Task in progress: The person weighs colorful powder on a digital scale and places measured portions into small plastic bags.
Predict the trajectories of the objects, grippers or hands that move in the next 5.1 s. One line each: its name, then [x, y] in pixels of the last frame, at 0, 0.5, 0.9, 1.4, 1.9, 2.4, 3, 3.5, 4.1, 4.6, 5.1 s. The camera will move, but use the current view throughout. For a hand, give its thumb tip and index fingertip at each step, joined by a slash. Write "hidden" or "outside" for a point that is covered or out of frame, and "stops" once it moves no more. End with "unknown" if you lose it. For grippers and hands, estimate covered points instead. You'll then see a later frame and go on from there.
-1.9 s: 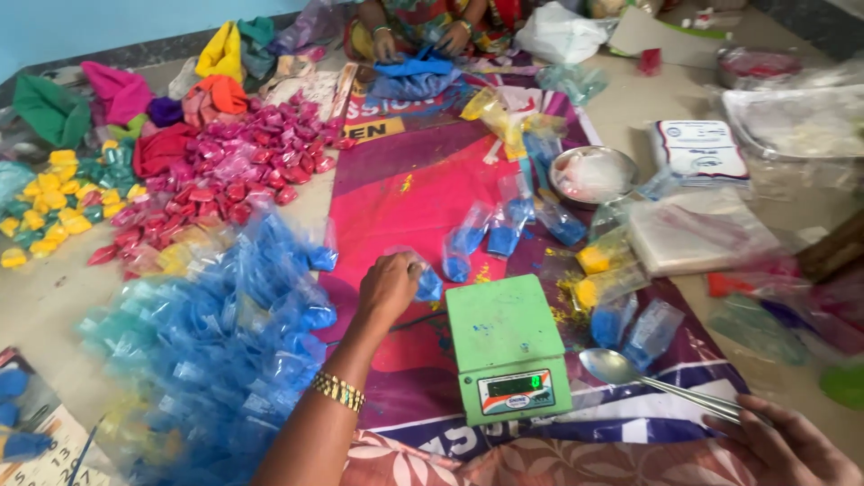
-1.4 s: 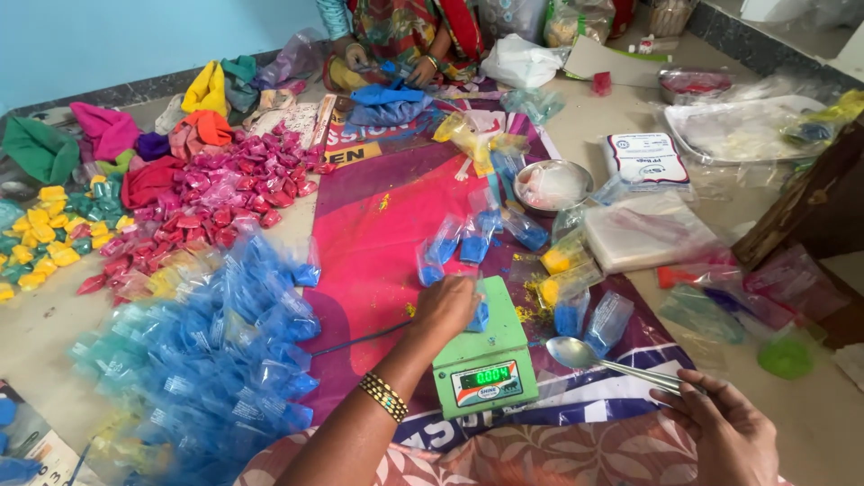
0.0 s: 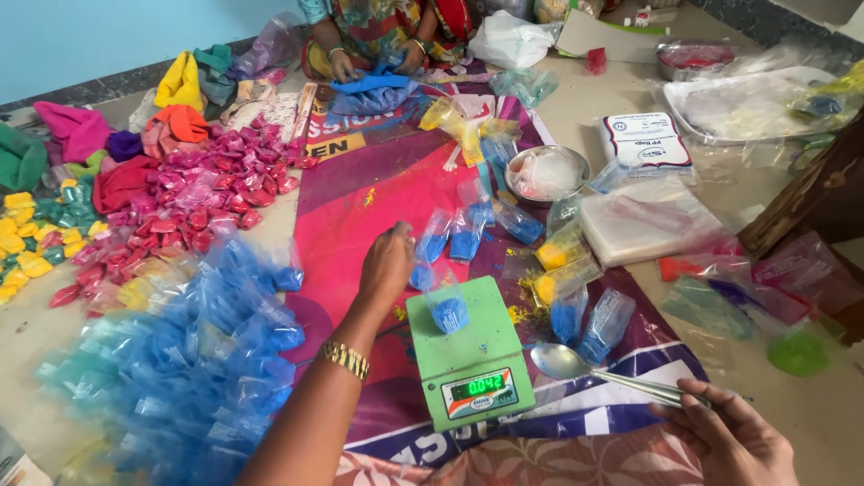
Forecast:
steel spoon: [597, 374] [592, 376] [604, 367] [609, 368] [613, 369] [608, 372] [626, 371] [610, 365] [630, 361] [640, 361] [633, 353]
small bag of blue powder: [448, 311] [448, 311] [448, 311] [448, 311] [448, 311] [454, 314] [335, 276] [294, 292] stops
small bag of blue powder: [421, 274] [421, 272] [364, 281] [391, 353] [366, 363] [366, 363] [366, 363] [378, 350] [415, 310] [468, 320] [454, 313]
left hand: [412, 239]/[409, 233] [409, 260]/[412, 259] [359, 271]/[356, 273] [390, 339]/[388, 340] [392, 317]/[391, 290] [457, 298]/[447, 280] [321, 254]/[324, 257] [391, 348]/[376, 348] [405, 284]/[400, 284] [457, 296]/[457, 293] [443, 263]/[436, 263]
right hand: [697, 403]/[687, 389] [701, 406]/[689, 393] [705, 396]/[696, 387] [712, 399]/[702, 384] [714, 400]/[703, 386] [704, 397]/[693, 384] [723, 394]/[718, 389] [710, 391]/[701, 386] [727, 397]/[716, 382] stops

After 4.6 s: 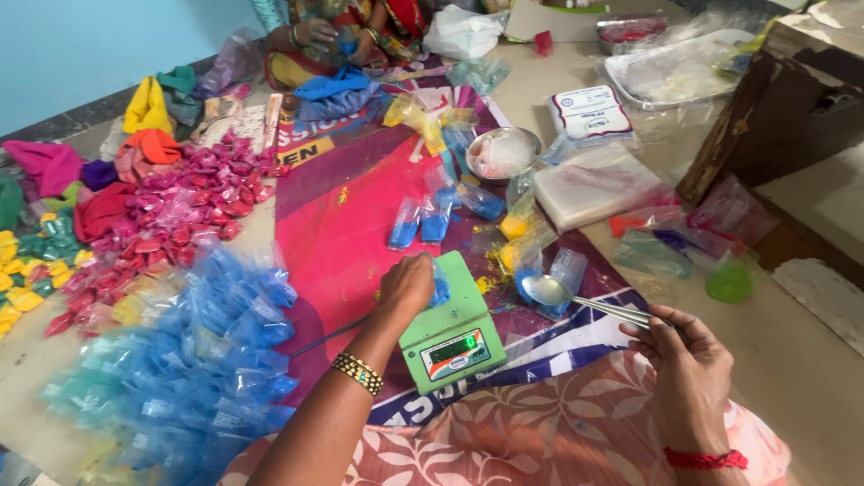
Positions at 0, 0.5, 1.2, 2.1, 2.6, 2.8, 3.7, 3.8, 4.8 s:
steel spoon: [581, 301] [575, 296] [602, 268] [599, 268] [600, 272] [578, 304] [497, 482] [490, 469] [510, 446]
clear bag with a little blue powder: [563, 279] [563, 279] [563, 279] [556, 283] [518, 319] [494, 376] [472, 458] [466, 460] [477, 452]
left hand: [427, 270]/[427, 268] [409, 239]/[403, 241] [481, 259]/[479, 259] [557, 303]/[540, 284] [530, 345]/[519, 337] [499, 394]/[498, 366] [406, 421]/[465, 434] [399, 419]/[467, 434] [418, 424]/[456, 416]
right hand: [657, 320]/[648, 310] [654, 316]/[646, 307] [673, 310]/[668, 300] [678, 308]/[674, 296] [687, 306]/[683, 294] [690, 338]/[687, 321] outside/[563, 465] [580, 474]/[568, 446] [590, 443]/[580, 417]

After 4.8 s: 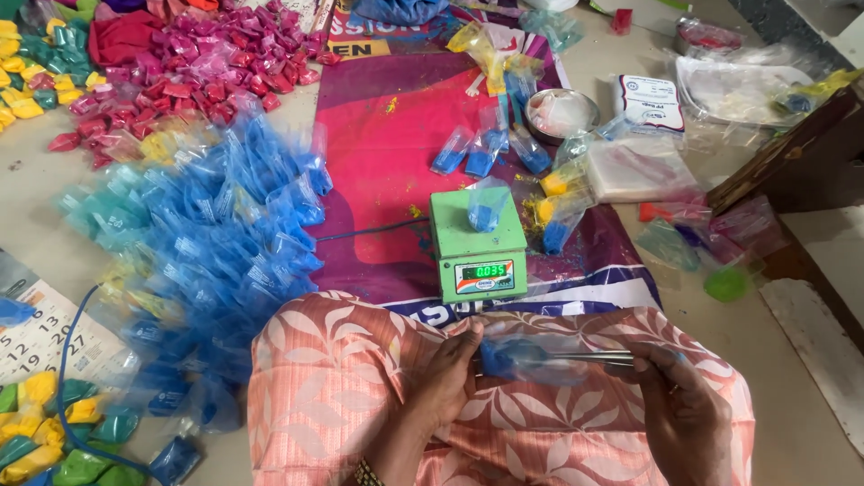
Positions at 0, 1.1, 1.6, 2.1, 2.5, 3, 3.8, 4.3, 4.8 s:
steel spoon: [560, 356] [542, 351] [554, 317] [556, 224] [529, 204] [491, 198] [550, 252] [532, 307] [500, 340]
clear bag with a little blue powder: [527, 356] [519, 349] [494, 312] [442, 261] [427, 257] [417, 259] [443, 271] [474, 299] [478, 339]
left hand: [475, 323]/[504, 325] [475, 320]/[482, 322] [447, 296]/[470, 300] [398, 263]/[419, 263] [380, 266]/[404, 266] [373, 267]/[400, 264] [394, 268]/[421, 266] [433, 284]/[457, 273] [440, 308]/[462, 310]
right hand: [639, 366]/[633, 346] [607, 352]/[596, 341] [635, 331]/[625, 321] [635, 245]/[625, 239] [593, 205]/[586, 200] [514, 205]/[511, 195] [641, 272]/[640, 254] [593, 330]/[588, 309] [577, 356]/[570, 339]

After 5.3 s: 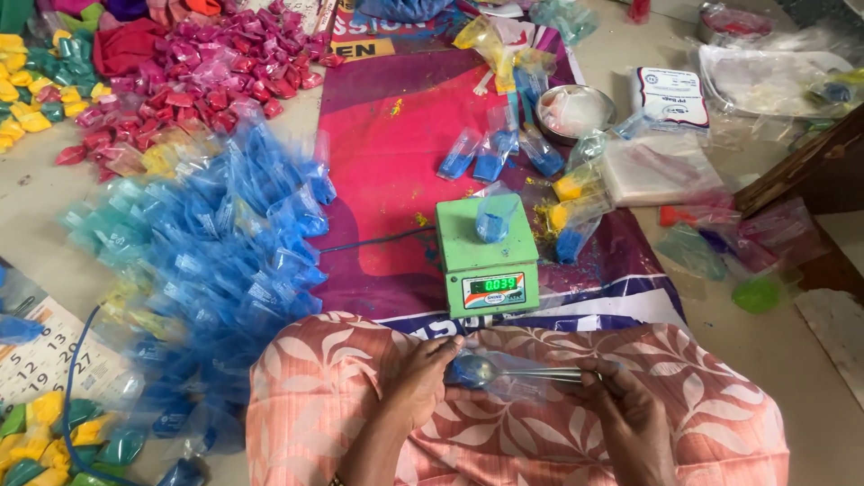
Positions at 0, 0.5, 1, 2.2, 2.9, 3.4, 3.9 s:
steel spoon: [520, 373] [518, 372] [548, 350] [501, 228] [530, 228] [571, 317] [553, 359]
clear bag with a little blue powder: [491, 373] [495, 372] [487, 346] [428, 307] [430, 307] [462, 319] [496, 349]
left hand: [457, 337]/[469, 340] [454, 338]/[471, 340] [444, 323]/[462, 324] [386, 314]/[400, 307] [387, 312]/[407, 306] [408, 314]/[427, 313] [448, 327]/[468, 326]
right hand: [589, 380]/[579, 366] [591, 377]/[582, 364] [634, 367]/[622, 354] [524, 260]/[511, 234] [579, 256]/[576, 241] [662, 349]/[659, 331] [633, 379]/[628, 358]

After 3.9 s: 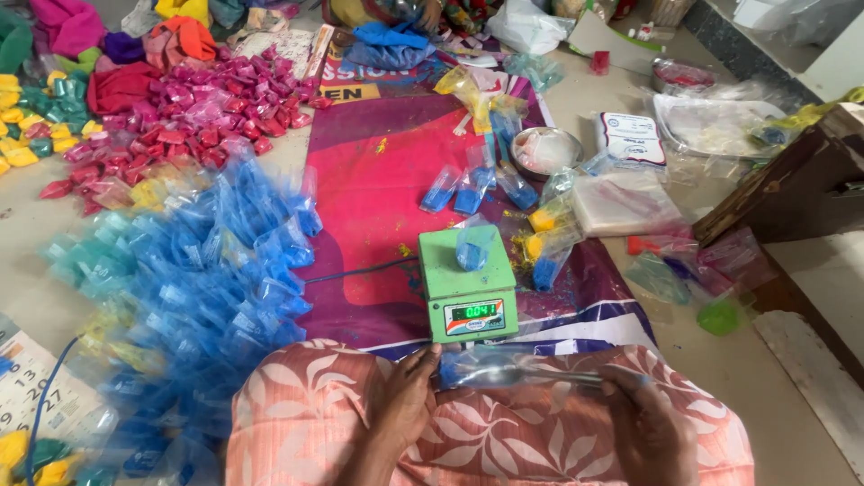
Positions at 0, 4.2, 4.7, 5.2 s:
steel spoon: [537, 373] [631, 349] [644, 338] [651, 339]
small bag of blue powder: [439, 192] [396, 279] [452, 249] [492, 267]
clear bag with a little blue powder: [483, 367] [588, 295] stops
left hand: [437, 346]/[456, 346] [399, 286]/[395, 287] [447, 229]/[443, 229] [504, 242]/[490, 240]
right hand: [612, 389]/[607, 369] [718, 359]/[713, 357] [715, 351]/[708, 347] [719, 356]/[717, 344]

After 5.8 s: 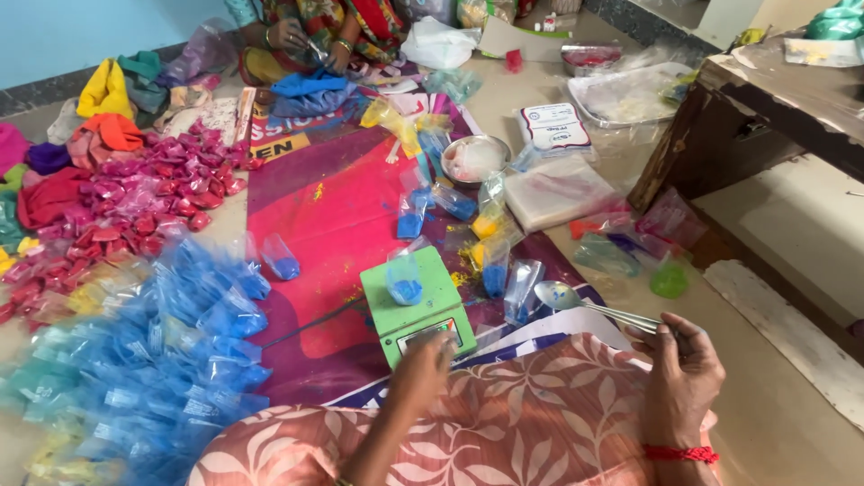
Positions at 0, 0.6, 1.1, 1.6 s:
left hand: [452, 347]/[450, 337] [471, 412]/[471, 405] [463, 381]/[465, 374] [412, 275]/[404, 259]

